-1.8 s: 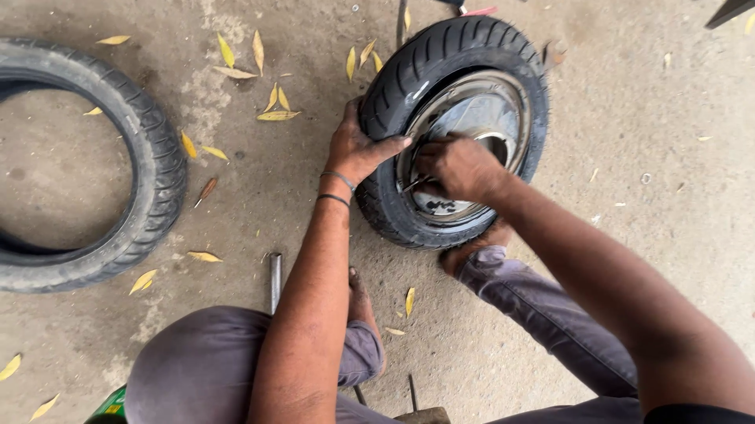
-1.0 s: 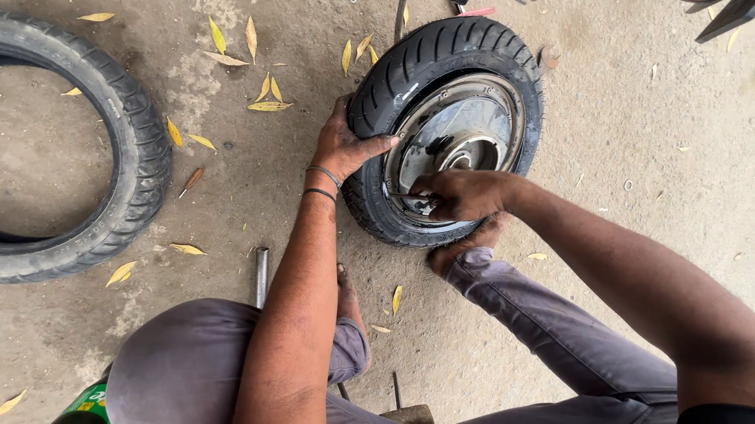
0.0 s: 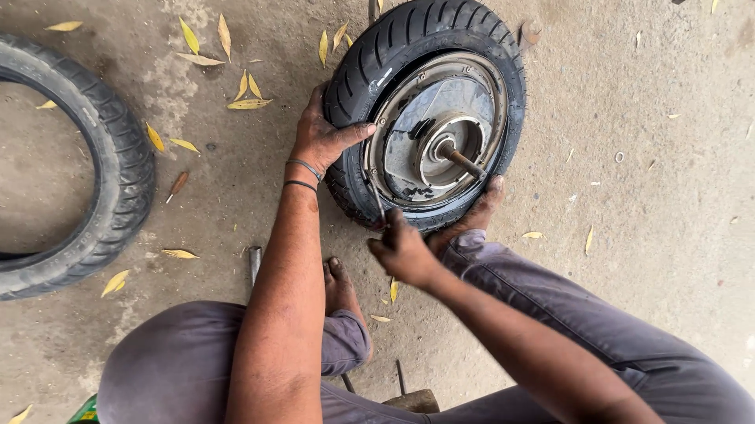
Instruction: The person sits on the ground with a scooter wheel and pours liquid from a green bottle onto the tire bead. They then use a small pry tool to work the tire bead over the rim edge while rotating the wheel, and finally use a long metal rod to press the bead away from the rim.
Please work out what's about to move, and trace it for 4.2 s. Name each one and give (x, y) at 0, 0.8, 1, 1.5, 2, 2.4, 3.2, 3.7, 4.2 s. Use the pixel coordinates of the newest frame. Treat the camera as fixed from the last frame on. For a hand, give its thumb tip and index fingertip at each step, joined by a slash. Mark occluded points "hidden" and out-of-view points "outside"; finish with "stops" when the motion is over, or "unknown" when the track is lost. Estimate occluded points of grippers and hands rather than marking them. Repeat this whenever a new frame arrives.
small screwdriver pry tool: (381, 210) (395, 168) (395, 169) (399, 182) (406, 202) (397, 210) (370, 206) (378, 223) (402, 245)
left hand: (372, 129)/(344, 82) (375, 131)/(343, 81) (375, 131)/(341, 83) (372, 130)/(339, 81) (367, 131)/(339, 83) (364, 130)/(339, 84) (374, 123)/(349, 76) (367, 124)/(339, 77) (378, 104)/(319, 83)
right hand: (370, 241)/(380, 224) (405, 166)/(405, 142) (404, 168)/(407, 144) (410, 185)/(415, 159) (410, 219)/(395, 208) (395, 217)/(394, 216) (353, 221)/(354, 224) (364, 263)/(374, 250) (408, 274)/(411, 253)

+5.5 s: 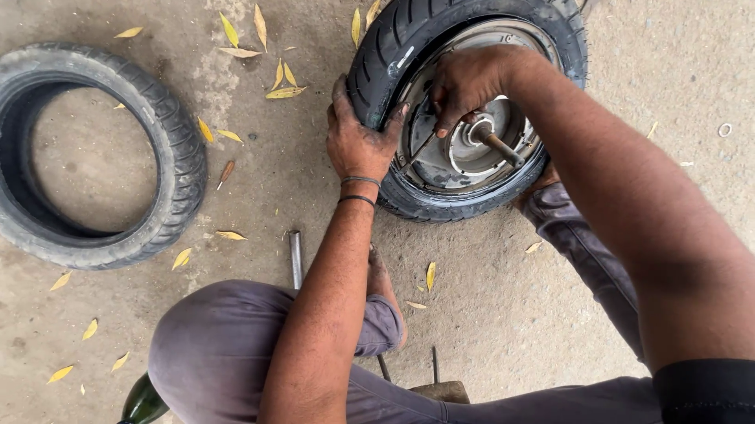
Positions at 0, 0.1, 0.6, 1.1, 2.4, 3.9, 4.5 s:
small screwdriver pry tool: (422, 147) (418, 152) (421, 175) (416, 196) (454, 153) (463, 62) (444, 150)
left hand: (405, 108)/(337, 76) (404, 108)/(336, 76) (396, 112)/(333, 78) (396, 116)/(332, 83) (410, 102)/(367, 53) (412, 105)/(372, 57) (408, 110)/(371, 63)
right hand: (440, 137)/(452, 128) (430, 146)/(439, 131) (437, 173)/(437, 172) (424, 213)/(412, 213) (473, 174)/(473, 161) (483, 71)/(483, 48) (471, 145)/(472, 127)

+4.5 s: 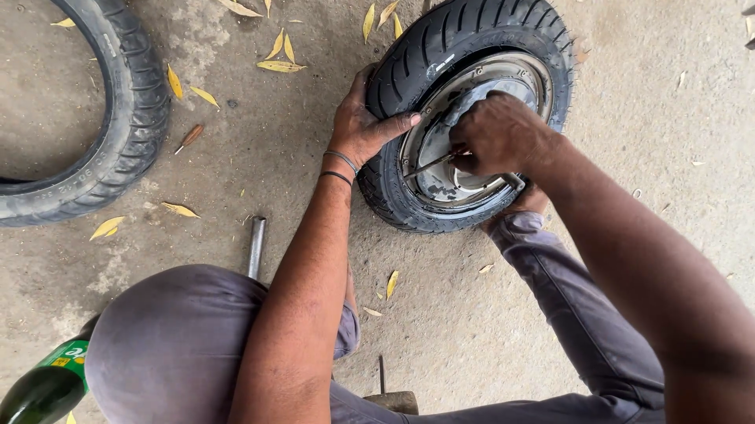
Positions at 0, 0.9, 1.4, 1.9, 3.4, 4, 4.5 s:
small screwdriver pry tool: (432, 165) (430, 199) (416, 205) (400, 206) (455, 191) (428, 172) (427, 191)
left hand: (418, 119)/(384, 64) (418, 122)/(387, 67) (406, 125)/(381, 67) (411, 122)/(386, 67) (406, 142)/(376, 91) (409, 147)/(375, 92) (403, 143)/(373, 90)
right hand: (458, 165)/(461, 148) (440, 212)/(424, 203) (423, 223)/(415, 219) (393, 229)/(390, 229) (474, 188)/(463, 189) (438, 175)/(466, 145) (457, 189)/(457, 189)

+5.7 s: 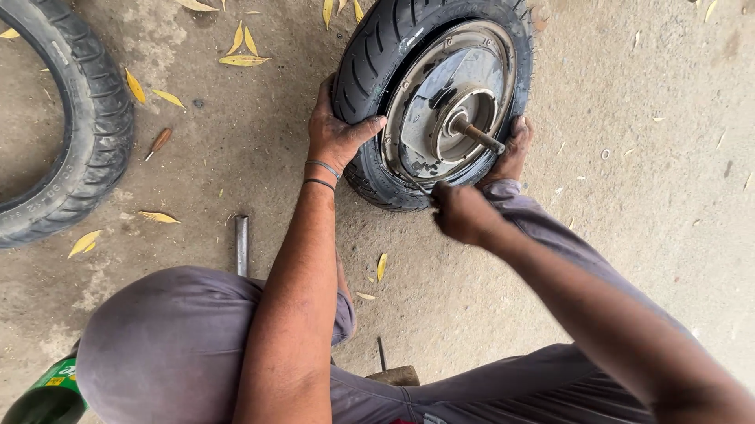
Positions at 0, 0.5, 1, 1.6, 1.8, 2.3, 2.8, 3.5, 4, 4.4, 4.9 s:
scooter wheel with black tire: (434, 94) (435, 93) (433, 94) (434, 88) (433, 90) (433, 92) (437, 91) (429, 103) (409, 92) (414, 98) (416, 100)
small screwdriver pry tool: (422, 191) (411, 150) (412, 166) (411, 190) (408, 193) (390, 202) (387, 193) (431, 161) (482, 162) (561, 94) (522, 127)
left hand: (381, 118)/(347, 68) (382, 121)/(344, 71) (383, 119)/(346, 70) (378, 123)/(345, 73) (372, 124)/(341, 76) (376, 121)/(343, 74) (379, 117)/(347, 70) (385, 62)/(332, 27) (333, 82)/(289, 60) (339, 78)/(294, 53) (345, 75)/(296, 49)
right hand: (431, 207)/(432, 200) (419, 154)/(455, 125) (429, 168)/(431, 149) (413, 201)/(421, 208) (406, 203)/(411, 212) (388, 224)/(384, 233) (372, 222)/(375, 221) (455, 191)/(450, 164) (491, 160)/(493, 159) (575, 113)/(575, 113) (528, 143)/(539, 135)

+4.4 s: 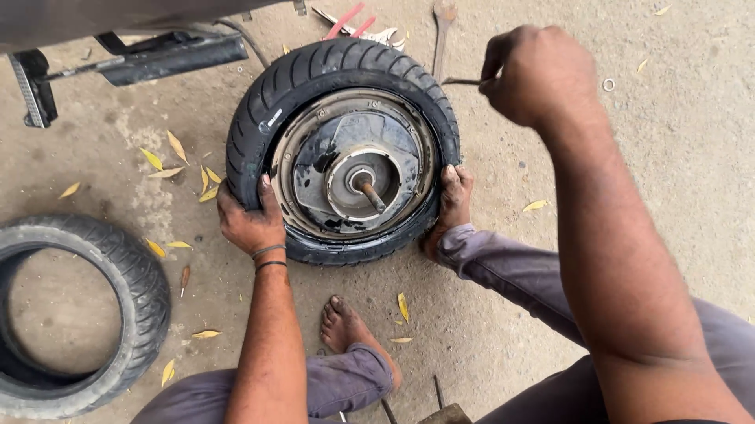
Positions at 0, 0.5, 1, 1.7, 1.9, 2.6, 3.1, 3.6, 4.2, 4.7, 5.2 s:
scooter wheel with black tire: (344, 153) (347, 152) (359, 144) (362, 141) (363, 140) (364, 144) (363, 138) (364, 141) (366, 135) (356, 153) (333, 166)
small screwdriver pry tool: (467, 81) (459, 122) (334, 203) (350, 214) (353, 222) (329, 250) (378, 191) (335, 220) (411, 255) (440, 346) (440, 346)
left hand: (267, 176)/(227, 177) (269, 172)/(228, 172) (286, 174)/(237, 165) (294, 172)/(237, 164) (295, 173)/(237, 164) (296, 171)/(234, 165) (301, 167)/(238, 159) (294, 175)/(233, 166) (300, 175)/(236, 162) (347, 234)/(320, 200) (369, 303)/(356, 272)
right hand: (492, 90)/(493, 89) (471, 136)/(480, 123) (330, 196)/(351, 184) (343, 221)/(348, 210) (349, 240)/(340, 238) (280, 285)/(287, 268) (364, 192)/(376, 193) (324, 221)/(330, 198) (417, 277)/(417, 273) (459, 339)/(426, 293) (409, 291)/(385, 262)

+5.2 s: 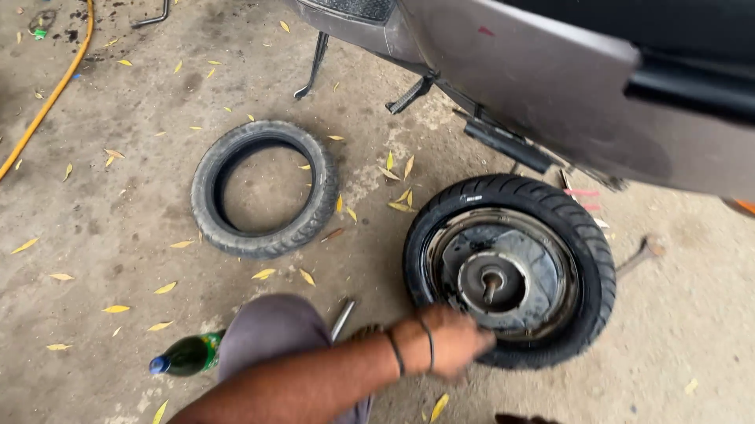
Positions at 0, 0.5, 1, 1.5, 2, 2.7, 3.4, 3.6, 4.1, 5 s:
scooter wheel with black tire: (510, 271) (502, 248) (476, 244) (476, 244) (476, 244) (476, 244) (476, 244) (476, 244) (476, 244) (513, 251)
long metal rod with red handle: hidden hidden (261, 391) (261, 391) (277, 383) outside outside outside (553, 341) (534, 387)
left hand: (458, 376)/(467, 347) (499, 342)/(491, 340) outside outside (288, 360)/(273, 349) outside outside outside outside (478, 277)/(464, 218)
right hand: (480, 402)/(479, 363) (410, 380)/(420, 361) outside outside outside outside outside outside (591, 361)/(583, 359) (607, 387)/(612, 392)

